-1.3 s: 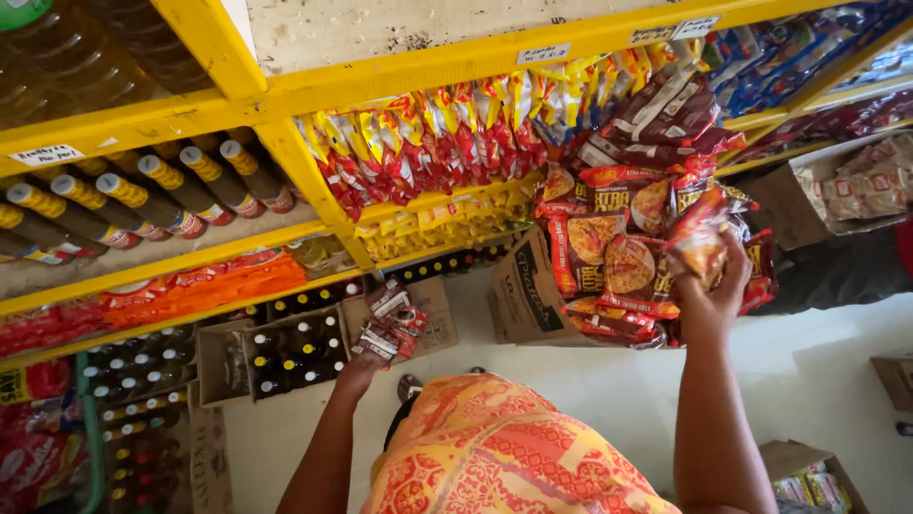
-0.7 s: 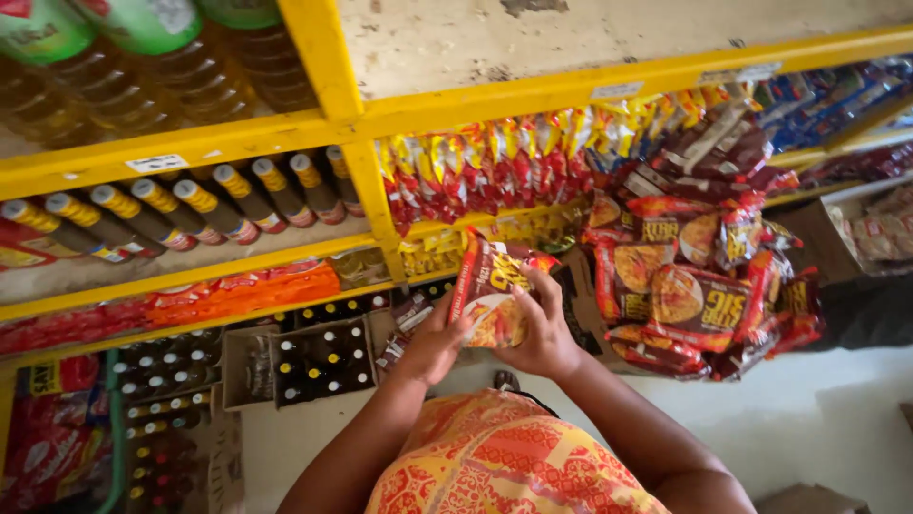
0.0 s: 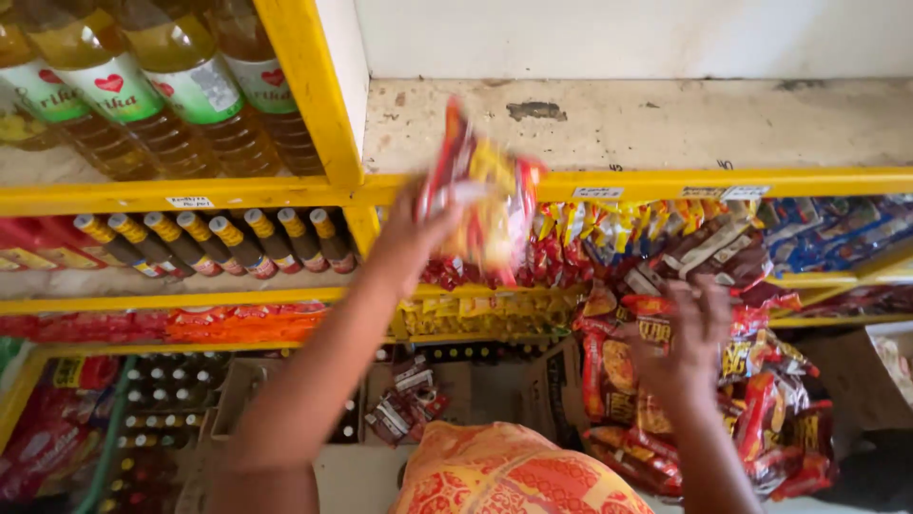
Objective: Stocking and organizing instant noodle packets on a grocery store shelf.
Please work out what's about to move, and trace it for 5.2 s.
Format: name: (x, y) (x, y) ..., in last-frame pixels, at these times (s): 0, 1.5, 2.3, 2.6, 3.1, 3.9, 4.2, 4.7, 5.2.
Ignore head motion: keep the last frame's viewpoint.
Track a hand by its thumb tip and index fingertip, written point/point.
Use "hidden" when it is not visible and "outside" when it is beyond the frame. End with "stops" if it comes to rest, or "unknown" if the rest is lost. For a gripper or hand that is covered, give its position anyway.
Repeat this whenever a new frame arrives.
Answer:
red and brown noodle packet: (482, 197) (414, 104) (386, 59) stops
red and brown noodle packet: hidden hidden hidden (717, 279) (709, 266) (504, 70) (457, 54) (407, 67) (438, 41)
left hand: (459, 205)/(459, 170) (389, 73)/(389, 75) (478, 146)/(458, 113) (473, 138)/(449, 116) (458, 127)/(449, 112) (445, 112)/(442, 101) (443, 102)/(421, 89) (394, 88)/(368, 83) (432, 108)/(409, 45)
right hand: (631, 326)/(671, 283) (765, 366)/(799, 348) (663, 282)/(710, 243) (690, 266)/(704, 238) (738, 277)/(749, 256) (553, 72)/(561, 52) (494, 86)/(511, 55) (449, 133)/(445, 52) (439, 97)/(467, 31)

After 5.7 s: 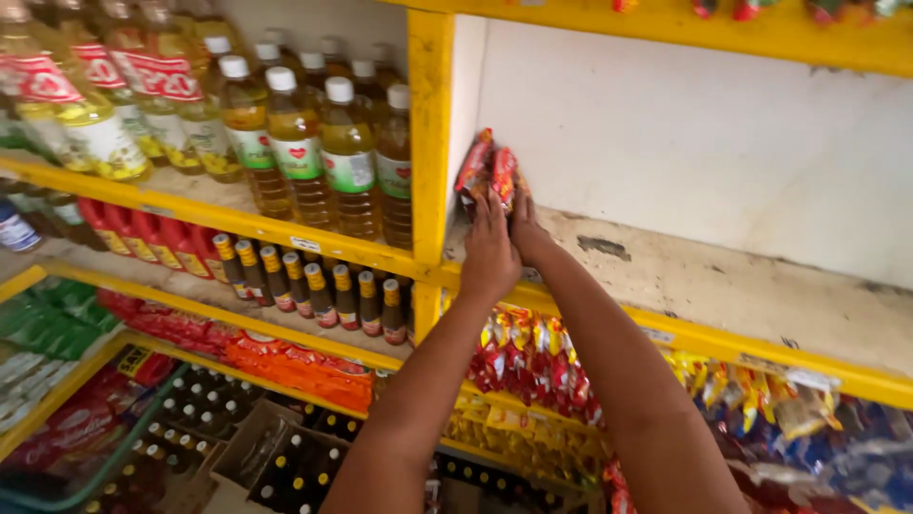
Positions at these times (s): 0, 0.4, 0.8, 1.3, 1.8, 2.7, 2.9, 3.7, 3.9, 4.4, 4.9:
red and brown noodle packet: (504, 178) (521, 178) (527, 177) (508, 224) (512, 231) (519, 203) (525, 197) (515, 185) stops
red and brown noodle packet: hidden hidden hidden hidden (770, 496) (766, 377) (697, 312) (586, 261) (582, 260) (577, 249) (589, 179)
left hand: (509, 243)/(490, 192) (527, 228)/(494, 194) (538, 221)/(514, 191) (524, 264)/(513, 227) (532, 263)/(520, 220) (530, 254)/(516, 215) (531, 253)/(516, 212) (527, 263)/(544, 247) (532, 266)/(542, 256) (521, 235)/(518, 226) (602, 211)/(579, 170)
right hand: (499, 219)/(530, 178) (491, 210)/(532, 179) (521, 223)/(546, 186) (699, 355)/(711, 338) outside/(806, 488) (831, 395)/(825, 382) (756, 323)/(747, 306) (635, 265)/(620, 240) (613, 262)/(606, 238) (596, 266)/(604, 234) (583, 203)/(591, 199)

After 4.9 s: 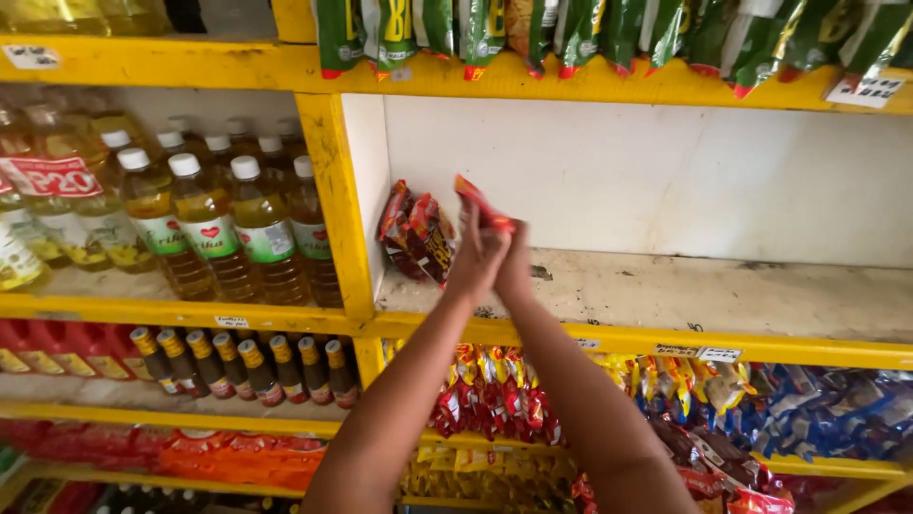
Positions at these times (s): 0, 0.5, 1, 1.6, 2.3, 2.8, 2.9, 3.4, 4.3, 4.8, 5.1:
red and brown noodle packet: (485, 211) (456, 225) (471, 262) (466, 254) stops
red and brown noodle packet: outside outside outside outside outside (637, 465) (639, 454) (570, 408) (469, 338) (422, 272) (401, 253)
left hand: (500, 238)/(475, 205) (439, 250)/(435, 220) (435, 274)/(436, 249) (520, 366)/(525, 357) outside outside/(581, 466) (597, 509)/(566, 446) (558, 424)/(554, 406) (446, 357)/(442, 331) (432, 312)/(406, 290) (417, 292)/(382, 271)
right hand: (487, 233)/(494, 229) (432, 285)/(438, 245) (516, 338)/(518, 322) outside/(710, 504) outside (685, 470)/(688, 471) (691, 461)/(696, 460) (635, 417)/(637, 405) (526, 370)/(540, 332) (442, 357)/(443, 292) (423, 306)/(422, 262)

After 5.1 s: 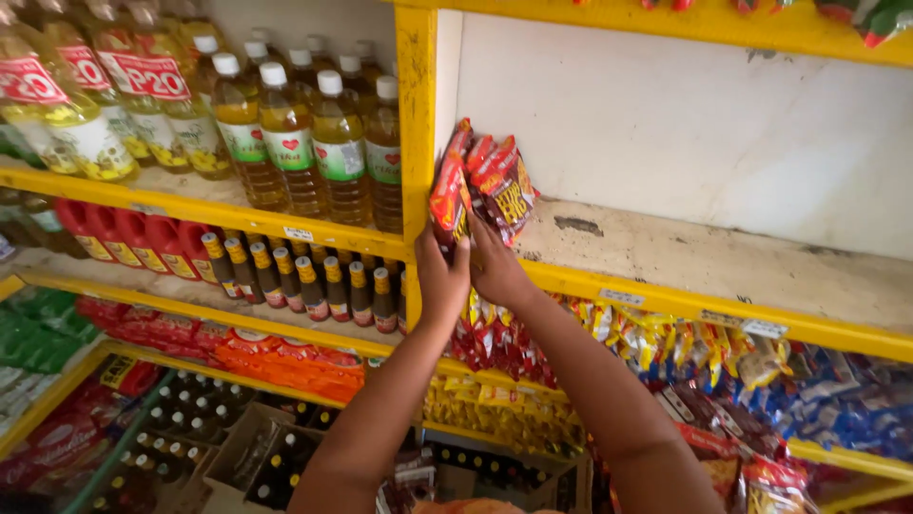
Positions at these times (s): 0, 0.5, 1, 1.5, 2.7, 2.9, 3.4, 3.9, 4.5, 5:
red and brown noodle packet: (451, 200) (439, 179) (448, 181) (470, 229) (439, 208) stops
red and brown noodle packet: hidden hidden hidden hidden (730, 437) (663, 423) (560, 284) (533, 283) (467, 210) (445, 200)
left hand: (463, 241)/(431, 215) (446, 210)/(411, 180) (456, 210)/(413, 187) (466, 255)/(421, 224) (597, 382)/(591, 341) (596, 399)/(602, 367) (533, 317)/(531, 303) (482, 293)/(490, 281) (445, 273)/(431, 253) (465, 274)/(464, 241)
right hand: (467, 256)/(471, 211) (458, 220)/(459, 184) (468, 217)/(462, 197) (556, 367)/(552, 345) (821, 454)/(825, 457) (747, 408)/(745, 405) (590, 374)/(620, 331) (590, 317)/(598, 266) (480, 255)/(505, 221) (472, 253)/(480, 209)

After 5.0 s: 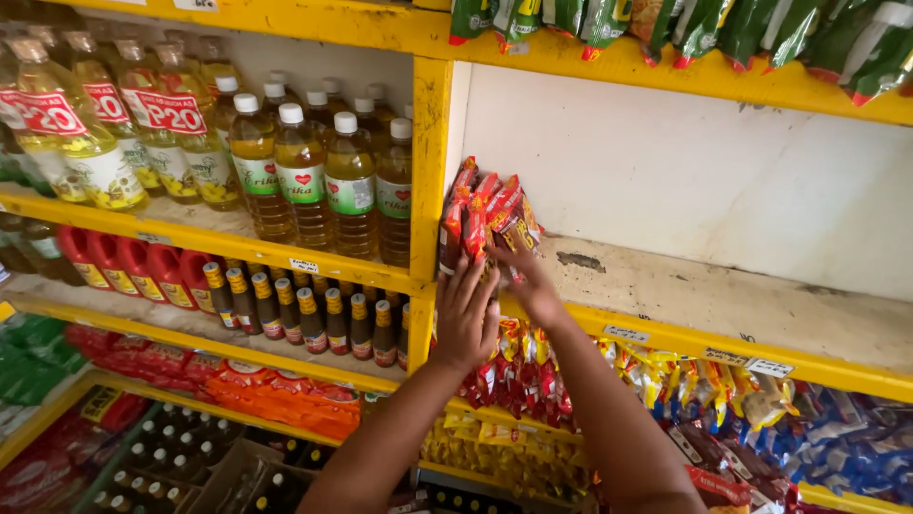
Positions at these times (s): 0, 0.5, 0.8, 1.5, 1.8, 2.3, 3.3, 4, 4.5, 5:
red and brown noodle packet: (478, 228) (480, 232) (480, 239) (496, 231) stops
red and brown noodle packet: (712, 486) (712, 486) (712, 486) (712, 486) (712, 486) (693, 513) (683, 367) (505, 236) (500, 240) (525, 268)
left hand: (492, 300)/(492, 267) (502, 280)/(490, 251) (497, 282)/(485, 253) (528, 317)/(514, 282) (547, 356)/(542, 317) (549, 351)/(545, 315) (558, 330)/(542, 285) (511, 274)/(502, 233) (509, 276)/(495, 239) (540, 316)/(534, 280)
right hand: (496, 280)/(502, 238) (498, 258)/(503, 237) (492, 256)/(518, 235) (620, 341)/(642, 312) (679, 402)/(712, 372) outside (708, 328)/(704, 313) (522, 226)/(523, 213) (500, 250)/(504, 230) (586, 299)/(588, 280)

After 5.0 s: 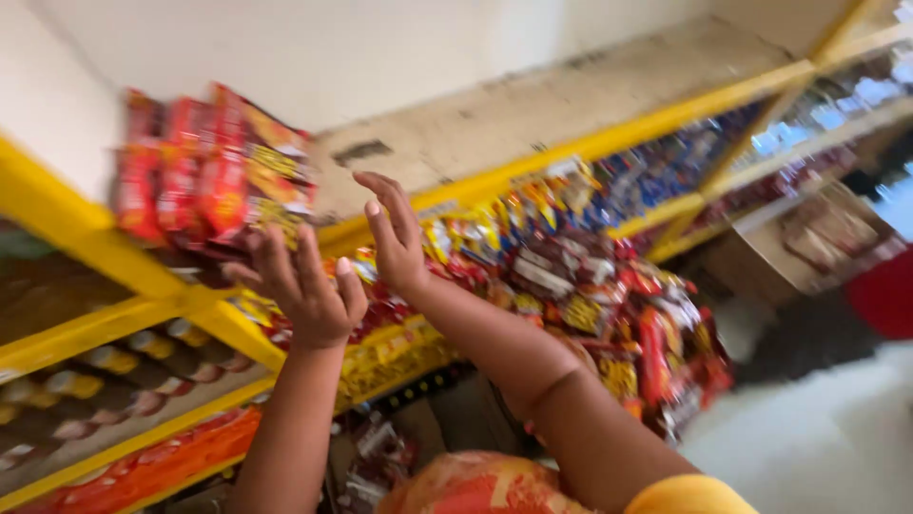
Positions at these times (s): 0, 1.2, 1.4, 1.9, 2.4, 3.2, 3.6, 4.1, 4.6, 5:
red and brown noodle packet: (549, 268) (561, 281) (562, 277) (615, 251) (532, 200) (299, 141) (303, 169) stops
left hand: (337, 257)/(299, 223) (416, 242)/(398, 202) (416, 240)/(398, 200) (420, 242)/(398, 199) (410, 222)/(373, 180) (400, 223)/(384, 196) (408, 228)/(374, 190) (406, 227)/(363, 182) (405, 223)/(366, 173) (401, 229)/(379, 194)
right hand: (375, 202)/(366, 176) (574, 274)/(597, 270) (572, 265)/(587, 259) (639, 243)/(645, 236) (581, 190)/(573, 163) (306, 154)/(317, 116) (478, 141)/(465, 130) (593, 327)/(590, 303) (535, 365)/(522, 312) (539, 332)/(523, 298)

